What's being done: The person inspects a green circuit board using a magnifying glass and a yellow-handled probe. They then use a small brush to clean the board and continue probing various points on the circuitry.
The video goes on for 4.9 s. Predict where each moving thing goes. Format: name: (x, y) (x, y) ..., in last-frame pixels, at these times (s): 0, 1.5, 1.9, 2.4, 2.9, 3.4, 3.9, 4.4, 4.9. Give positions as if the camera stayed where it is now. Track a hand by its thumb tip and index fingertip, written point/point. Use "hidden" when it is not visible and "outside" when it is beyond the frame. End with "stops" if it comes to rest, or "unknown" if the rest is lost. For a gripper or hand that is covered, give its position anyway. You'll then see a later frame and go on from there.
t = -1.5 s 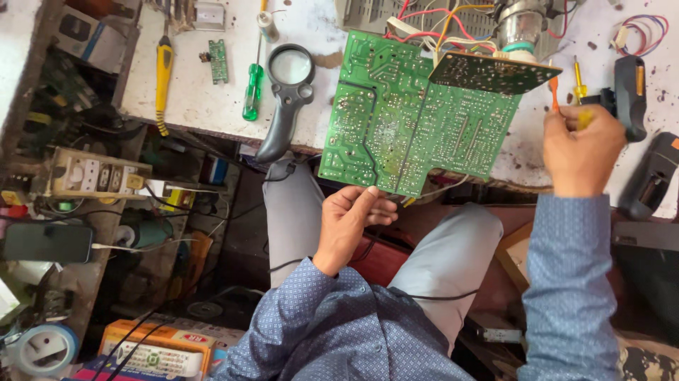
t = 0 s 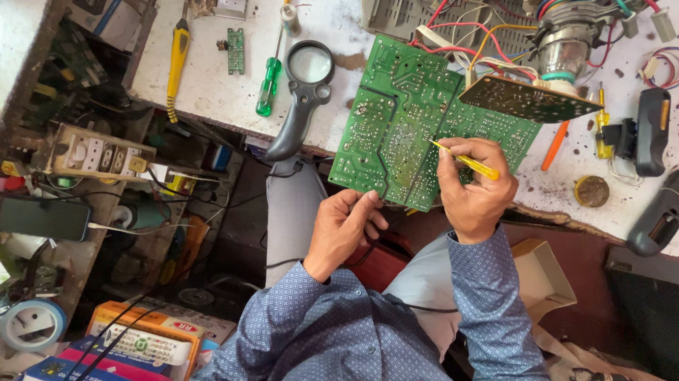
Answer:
black magnifying glass: (303, 97) (303, 97) (317, 101) (304, 155) (413, 199) (429, 197) (437, 198) stops
thin yellow probe: (469, 162) (563, 204) (574, 221) (576, 226) (579, 233) (518, 195) (490, 166) (488, 163) (481, 162)
left hand: (372, 194)/(379, 208) (296, 174)/(303, 188) (326, 137)/(301, 116) (318, 198)/(302, 167) (411, 231)/(399, 200) (428, 228)/(415, 197) (436, 232)/(425, 196) stops
right hand: (443, 149)/(453, 147) (530, 183)/(540, 185) (551, 201)/(546, 190) (549, 165)/(539, 167) (588, 232)/(553, 225) (487, 177)/(499, 173) (458, 148)/(468, 147) (447, 148)/(467, 147) (440, 150)/(465, 143)

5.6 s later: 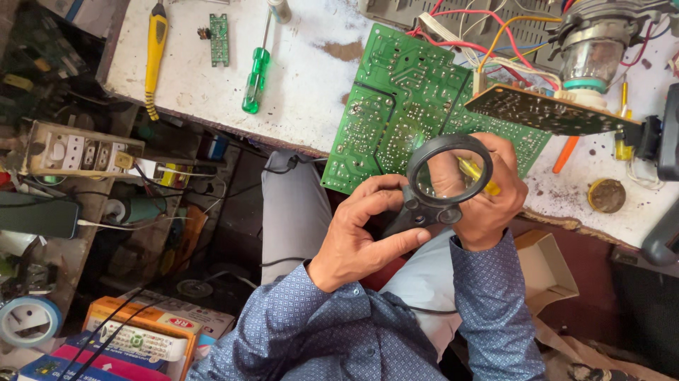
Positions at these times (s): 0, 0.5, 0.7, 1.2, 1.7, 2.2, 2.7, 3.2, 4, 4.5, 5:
black magnifying glass: (429, 205) (428, 205) (428, 205) (428, 203) (421, 207) (413, 205) (417, 200) (426, 195) (299, 112) (319, 93) (307, 91)
thin yellow probe: (476, 175) (481, 169) (477, 168) (491, 176) (495, 191) (494, 197) (494, 198) (504, 206) (661, 271) (666, 224) (593, 222)
left hand: (423, 241)/(416, 204) (423, 241)/(416, 204) (423, 240)/(416, 203) (424, 239)/(419, 200) (416, 243)/(408, 203) (409, 238)/(397, 202) (412, 235)/(399, 198) (423, 231)/(410, 195) (302, 137)/(297, 126) (316, 119)/(293, 95) (383, 224)/(371, 235)
right hand: (437, 155)/(457, 148) (440, 148)/(465, 144) (436, 150)/(462, 144) (454, 147)/(470, 148) (463, 169)/(478, 165) (462, 175)/(476, 172) (462, 176)/(478, 174) (469, 179)/(484, 178) (613, 253)/(639, 241) (646, 226)/(636, 214) (575, 213)/(571, 204)

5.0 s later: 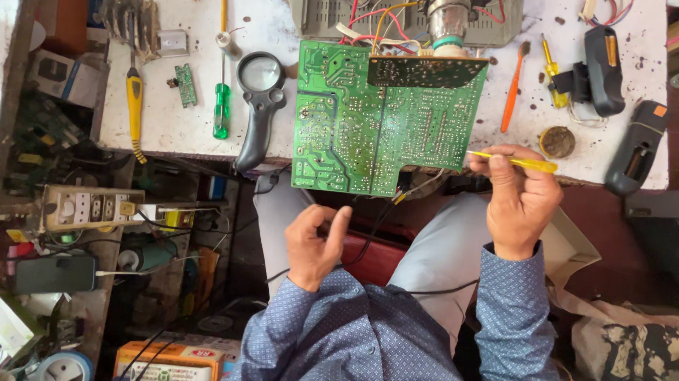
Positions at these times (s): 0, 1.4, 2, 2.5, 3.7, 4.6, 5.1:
thin yellow probe: (517, 161) (462, 160) (436, 164) (433, 165) (434, 170) stops
left hand: (343, 206)/(335, 218) (347, 186)/(358, 186) stops
right hand: (500, 157)/(496, 150) (437, 151)/(447, 147) (414, 156)/(421, 150) (410, 154)/(419, 150) (410, 159)/(418, 154) stops

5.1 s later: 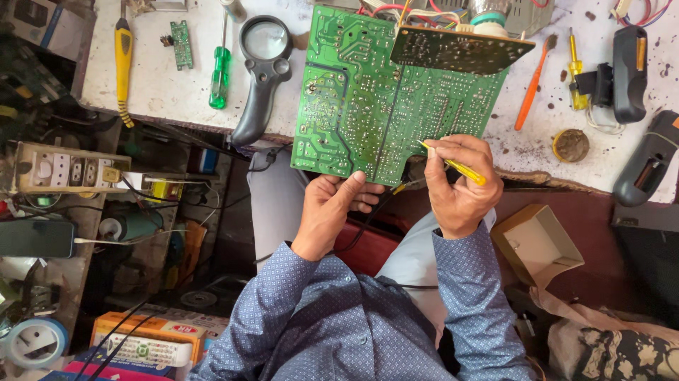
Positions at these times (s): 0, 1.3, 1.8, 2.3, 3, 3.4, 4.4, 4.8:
thin yellow probe: (456, 165) (471, 170) (579, 145) (545, 167) (490, 204) (477, 212) (584, 94) (576, 76)
orange toothbrush: (532, 86) (532, 86) (532, 86) (503, 114) (446, 172) (446, 174) (562, 85) (551, 88)
left hand: (359, 174)/(371, 178) (358, 176)/(371, 179) (343, 180)/(354, 183) (356, 185)/(364, 185) (358, 176)/(373, 188) (354, 175)/(366, 192) (344, 192)/(354, 197) (358, 205)/(363, 188)
right hand: (432, 152)/(444, 148) (445, 156)/(452, 153) (553, 147)/(542, 138) (508, 91)/(519, 91) (462, 179)/(467, 158) (456, 177)/(459, 178) (574, 117)/(575, 93) (580, 102)/(578, 84)

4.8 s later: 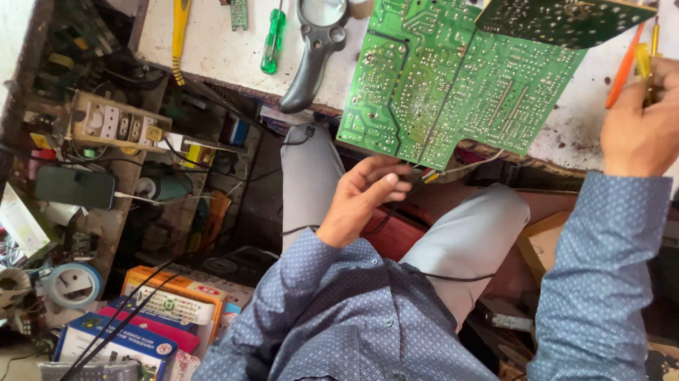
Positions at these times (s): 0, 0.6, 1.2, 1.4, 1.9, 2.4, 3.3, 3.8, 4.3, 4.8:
thin yellow probe: (644, 66) (604, 166) (477, 203) (473, 208) (483, 205) (400, 148) (393, 151) (436, 168) (396, 150) (395, 155)
left hand: (391, 178)/(398, 163) (406, 159)/(418, 154) (436, 220)/(437, 220) (434, 221)/(431, 221) (401, 205)/(396, 203) (372, 148)/(381, 154) (374, 148)/(381, 156) (372, 147)/(383, 152) (368, 146)/(377, 152) (368, 146)/(376, 151)
right hand: (643, 95)/(644, 74) (599, 167)/(600, 162) (465, 209)/(475, 199) (461, 213)/(469, 203) (499, 201)/(490, 197) (402, 151)/(410, 142) (396, 155)/(399, 155) (439, 171)/(447, 163) (392, 149)/(398, 143) (396, 153)/(402, 148)

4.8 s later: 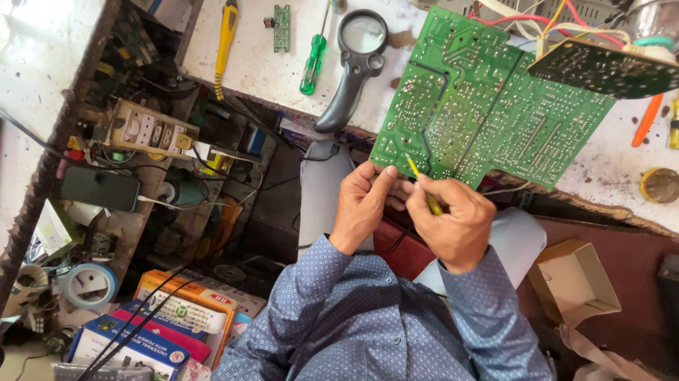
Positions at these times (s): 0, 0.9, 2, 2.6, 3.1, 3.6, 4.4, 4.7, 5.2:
thin yellow probe: (423, 185) outside outside stops
yellow soldering iron: (228, 26) (228, 26) (396, 237) (528, 305) outside outside (658, 229) (661, 227) (656, 230)
left hand: (390, 170)/(397, 175) (240, 86)/(223, 80) (422, 296)/(411, 279) (470, 286)/(456, 271) (411, 208)/(402, 198) (451, 198)/(455, 198) (441, 183)/(451, 192) stops
right hand: (421, 181)/(428, 177) outside (408, 267)/(420, 248) outside outside (678, 254)/outside (656, 204)/(670, 192) (657, 202)/(669, 193) (652, 207)/(656, 199)

